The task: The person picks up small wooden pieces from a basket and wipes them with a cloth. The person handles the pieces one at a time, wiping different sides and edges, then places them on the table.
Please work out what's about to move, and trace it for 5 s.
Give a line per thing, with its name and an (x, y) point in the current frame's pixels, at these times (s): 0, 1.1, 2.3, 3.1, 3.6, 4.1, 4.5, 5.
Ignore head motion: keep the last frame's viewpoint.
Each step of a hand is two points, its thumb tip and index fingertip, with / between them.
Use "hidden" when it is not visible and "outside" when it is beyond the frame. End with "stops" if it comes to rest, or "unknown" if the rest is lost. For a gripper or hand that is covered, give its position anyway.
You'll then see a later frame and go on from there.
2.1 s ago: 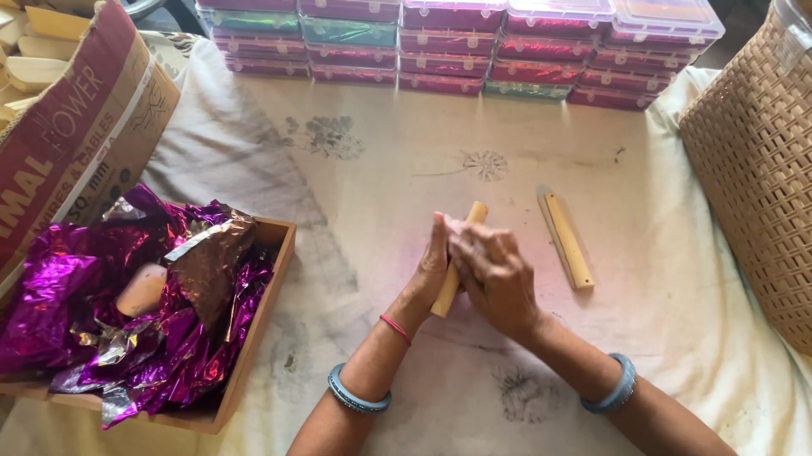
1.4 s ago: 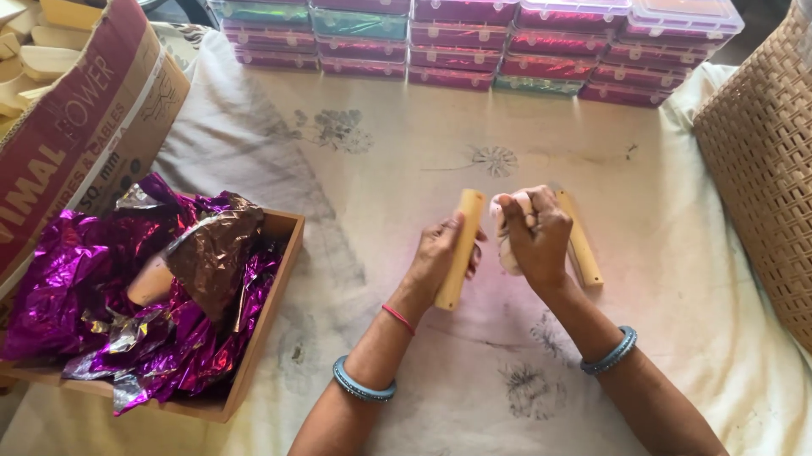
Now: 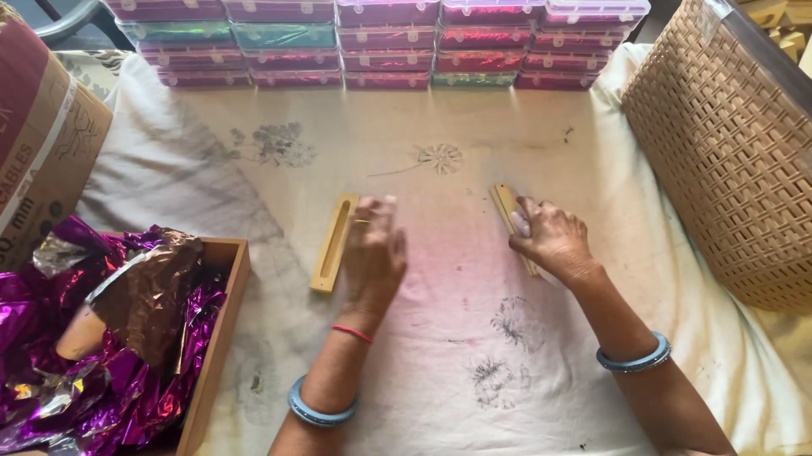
grooved wooden piece: (518, 229) (475, 252) (449, 259) (431, 255) (419, 247) (447, 250) (464, 280) (455, 277)
pale pink cloth: (521, 225) (481, 246) (475, 267) (445, 256) (443, 292) (428, 308) (484, 222) (469, 238)
left hand: (400, 228)/(387, 198) (456, 249)/(449, 225) (443, 241)/(448, 223) (430, 230)/(443, 219) (422, 225)/(425, 205) (433, 233)/(451, 236) (478, 259)/(486, 236) (457, 243)/(464, 245)
right hand: (513, 240)/(522, 198) (473, 265)/(483, 222) (458, 251)/(454, 231) (438, 268)/(438, 255) (437, 296)/(426, 299) (422, 293)/(438, 285) (508, 206)/(498, 193) (466, 235)/(472, 208)

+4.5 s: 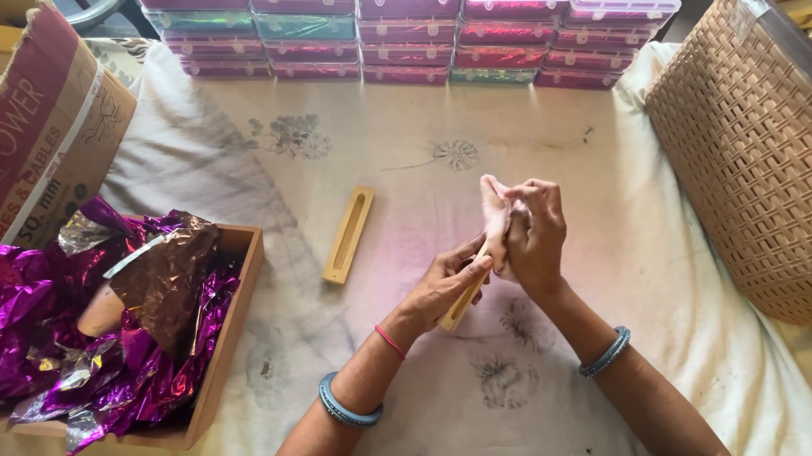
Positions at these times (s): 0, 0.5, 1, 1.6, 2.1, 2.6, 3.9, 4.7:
grooved wooden piece: (472, 279) (464, 276) (421, 244) (453, 261) (420, 234) (437, 213) (427, 217) (491, 258)
pale pink cloth: (496, 220) (480, 237) (431, 276) (434, 263) (416, 263) (426, 267) (454, 272) (522, 219)
left hand: (488, 259)/(497, 236) (467, 241)/(474, 244) (408, 215)/(415, 201) (419, 222)/(479, 214) (398, 216)/(421, 194) (400, 215)/(448, 195) (422, 217)/(443, 221) (495, 274)/(489, 280)
right hand: (521, 205)/(511, 192) (476, 233)/(484, 206) (428, 298)/(422, 276) (441, 270)/(441, 258) (417, 291)/(405, 251) (433, 281)/(418, 251) (466, 280)/(444, 261) (522, 205)/(513, 210)

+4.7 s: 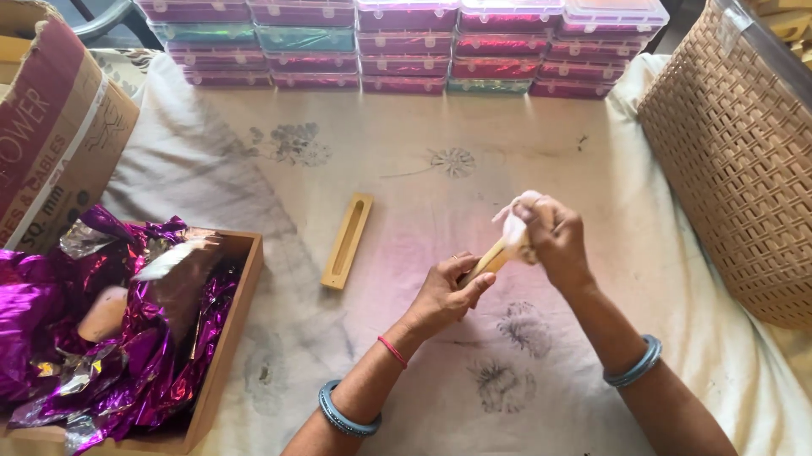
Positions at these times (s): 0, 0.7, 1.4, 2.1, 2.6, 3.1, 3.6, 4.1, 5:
grooved wooden piece: (490, 260) (448, 232) (464, 242) (440, 235) (472, 257) (478, 255) (434, 227) (464, 255) (471, 257)
pale pink cloth: (520, 222) (443, 279) (455, 266) (444, 291) (494, 233) (507, 231) (453, 291) (494, 241) (511, 228)
left hand: (494, 276)/(488, 282) (410, 226)/(459, 232) (426, 230)/(473, 249) (419, 227)/(437, 241) (445, 241)/(486, 238) (465, 246)/(483, 269) (418, 228)/(413, 201) (458, 243)/(476, 228) (472, 253)/(482, 229)
right hand: (520, 208)/(511, 213) (435, 295)/(435, 273) (447, 286)/(447, 254) (435, 318)/(431, 285) (482, 236)/(493, 209) (496, 226)/(507, 197) (440, 293)/(445, 258) (483, 240)/(502, 211) (495, 230)/(514, 200)

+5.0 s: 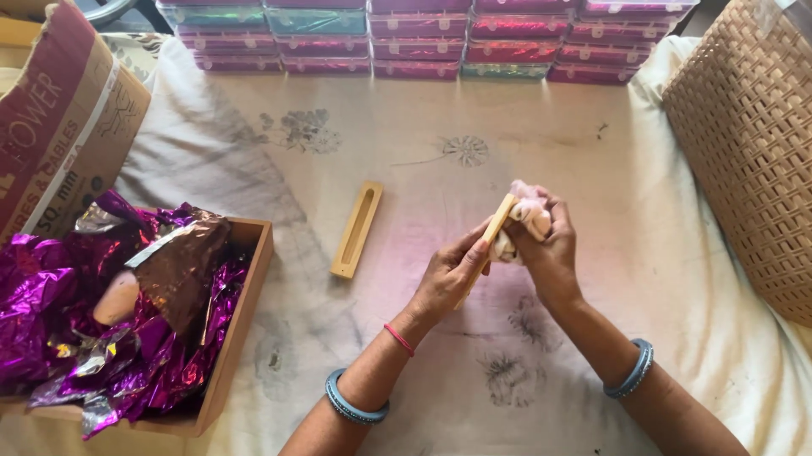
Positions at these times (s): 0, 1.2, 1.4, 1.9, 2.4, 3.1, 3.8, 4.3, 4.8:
grooved wooden piece: (485, 248) (468, 242) (470, 249) (482, 260) (485, 261) (455, 239) (453, 229) (441, 230) (479, 247)
pale pink cloth: (527, 219) (473, 255) (481, 255) (508, 235) (516, 247) (468, 263) (454, 289) (455, 292) (507, 249)
left hand: (486, 245)/(497, 220) (460, 226)/(478, 215) (462, 230)/(484, 225) (484, 247)/(497, 231) (488, 251)/(498, 228) (443, 225)/(467, 225) (445, 220)/(449, 197) (430, 217)/(446, 209) (464, 231)/(491, 228)
right hand: (510, 221)/(530, 191) (478, 257)/(474, 240) (482, 258)/(485, 232) (507, 227)/(513, 201) (515, 224)/(521, 204) (460, 275)/(461, 251) (454, 306)/(448, 292) (454, 303)/(446, 285) (502, 227)/(506, 208)

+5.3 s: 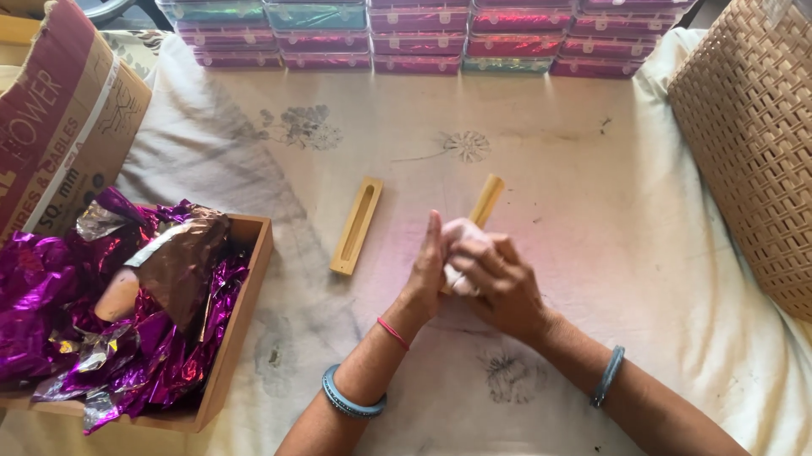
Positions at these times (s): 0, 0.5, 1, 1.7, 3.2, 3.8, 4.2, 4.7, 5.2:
grooved wooden piece: (471, 231) (482, 247) (425, 211) (459, 222) (447, 229) (459, 237) (468, 246) (438, 221) (471, 242)
pale pink cloth: (463, 255) (508, 244) (462, 298) (459, 284) (487, 259) (463, 282) (486, 253) (455, 305) (467, 281)
left hand: (430, 217)/(473, 231) (477, 237)/(487, 263) (402, 203)/(432, 222) (445, 218)/(465, 231) (440, 214)/(458, 225) (452, 224)/(469, 237) (466, 229)/(485, 236) (426, 210)/(444, 229) (455, 225)/(477, 244)
right hand: (453, 277)/(453, 262) (502, 221)/(517, 187) (465, 322)/(443, 273) (462, 291)/(452, 264) (475, 267)/(490, 236) (469, 290)/(450, 267) (494, 273)/(471, 240) (450, 314)/(435, 294) (471, 282)/(459, 257)

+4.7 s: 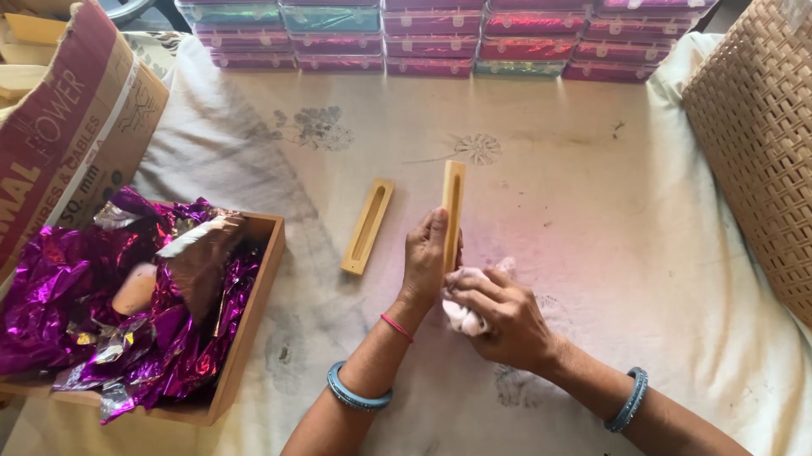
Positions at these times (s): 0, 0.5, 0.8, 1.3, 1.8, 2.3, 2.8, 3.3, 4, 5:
grooved wooden piece: (367, 227) (367, 227) (367, 227) (367, 227) (367, 227) (367, 227) (367, 227) (367, 227) (440, 257) (443, 264)
grooved wooden piece: (450, 222) (483, 243) (494, 264) (467, 231) (439, 232) (458, 233) (465, 240) (481, 257) (501, 233) (455, 257)
pale pink cloth: (469, 304) (479, 280) (538, 224) (486, 275) (464, 304) (537, 243) (701, 294) stops
left hand: (439, 211)/(457, 230) (468, 226)/(489, 246) (499, 251)/(511, 262) (466, 227)/(477, 214) (422, 214)/(447, 209) (454, 217)/(468, 222) (456, 231)/(468, 215) (474, 251)/(484, 231) (410, 276)/(408, 247) (412, 278)/(408, 222)
right hand: (461, 314)/(447, 294) (483, 283)/(471, 258) (530, 223)/(543, 193) (465, 287)/(476, 250) (458, 317)/(461, 275) (520, 252)/(554, 221) (554, 268)/(540, 244) (482, 285)/(466, 278) (491, 265)/(493, 238) (472, 275)/(469, 244)

